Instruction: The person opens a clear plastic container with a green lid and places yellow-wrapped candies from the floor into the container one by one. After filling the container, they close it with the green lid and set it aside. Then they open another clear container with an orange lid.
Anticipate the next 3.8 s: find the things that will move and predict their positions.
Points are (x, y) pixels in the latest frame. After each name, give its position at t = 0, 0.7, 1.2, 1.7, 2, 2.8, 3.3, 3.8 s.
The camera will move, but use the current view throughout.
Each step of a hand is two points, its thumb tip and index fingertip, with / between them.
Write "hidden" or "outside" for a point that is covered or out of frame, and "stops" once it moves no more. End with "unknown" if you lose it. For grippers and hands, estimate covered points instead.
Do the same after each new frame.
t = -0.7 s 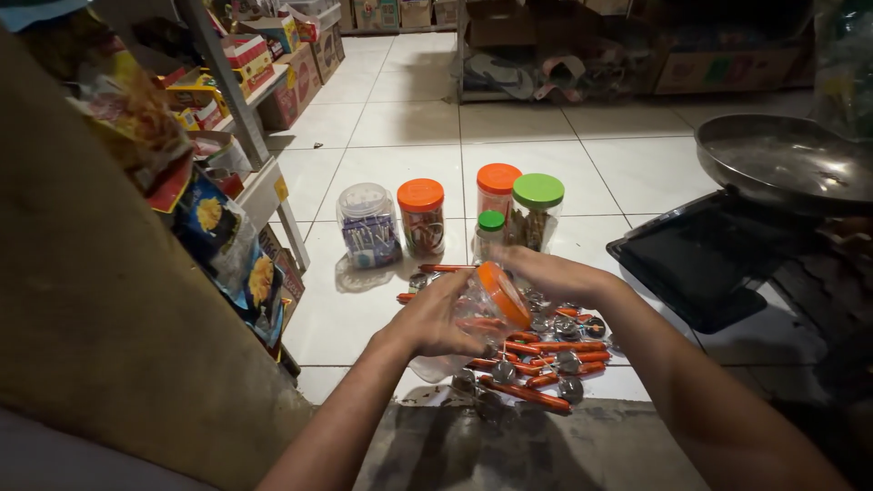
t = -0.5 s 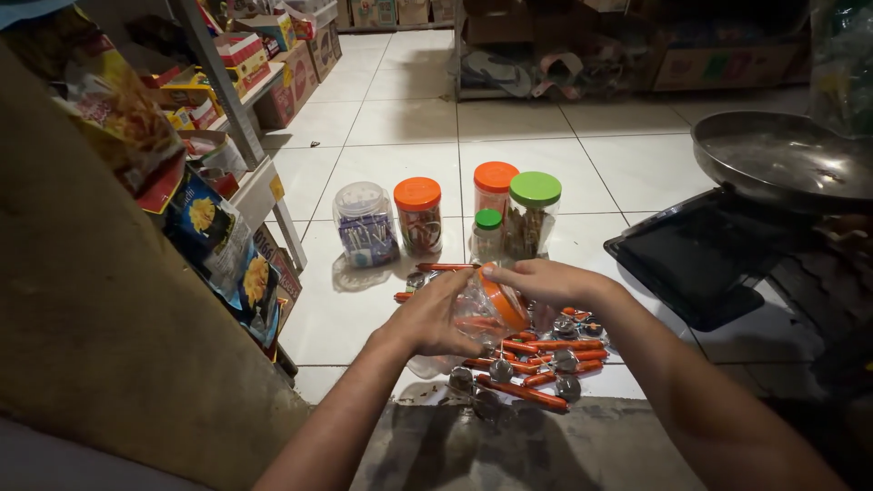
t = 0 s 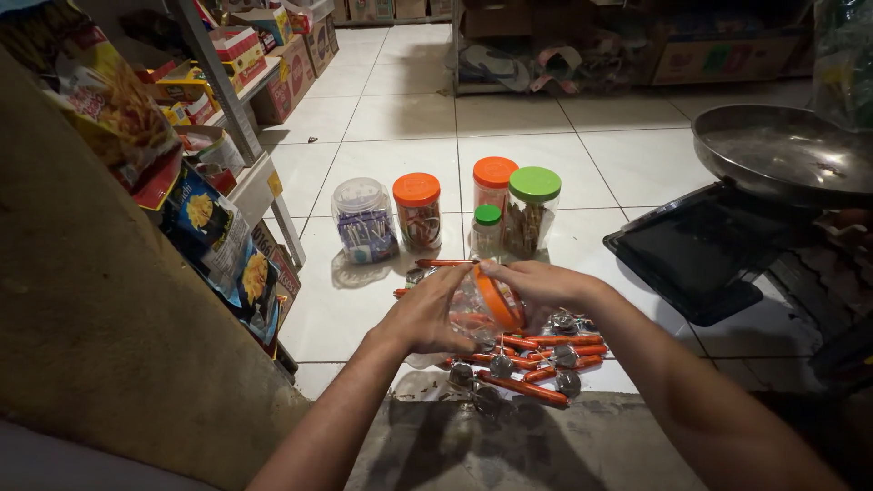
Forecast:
clear empty plastic jar: (457, 316) (451, 299) (425, 274) (435, 280) (431, 281) (470, 278) (439, 287) (429, 303)
orange plastic lid: (498, 296) (495, 284) (559, 247) (552, 254) (593, 286) (642, 316) stops
left hand: (468, 349)/(464, 262) (457, 343)/(452, 258) (448, 308)/(405, 241) (449, 318)/(416, 247) (451, 301)/(400, 243) (488, 293)/(446, 238) (457, 310)/(423, 248) (437, 342)/(410, 266)
right hand: (489, 266)/(501, 276) (489, 303)/(482, 245) (597, 226)/(536, 223) (577, 236)/(547, 239) (613, 274)/(607, 270) (651, 320)/(672, 315) (529, 322)/(527, 307) (513, 338)/(502, 331)

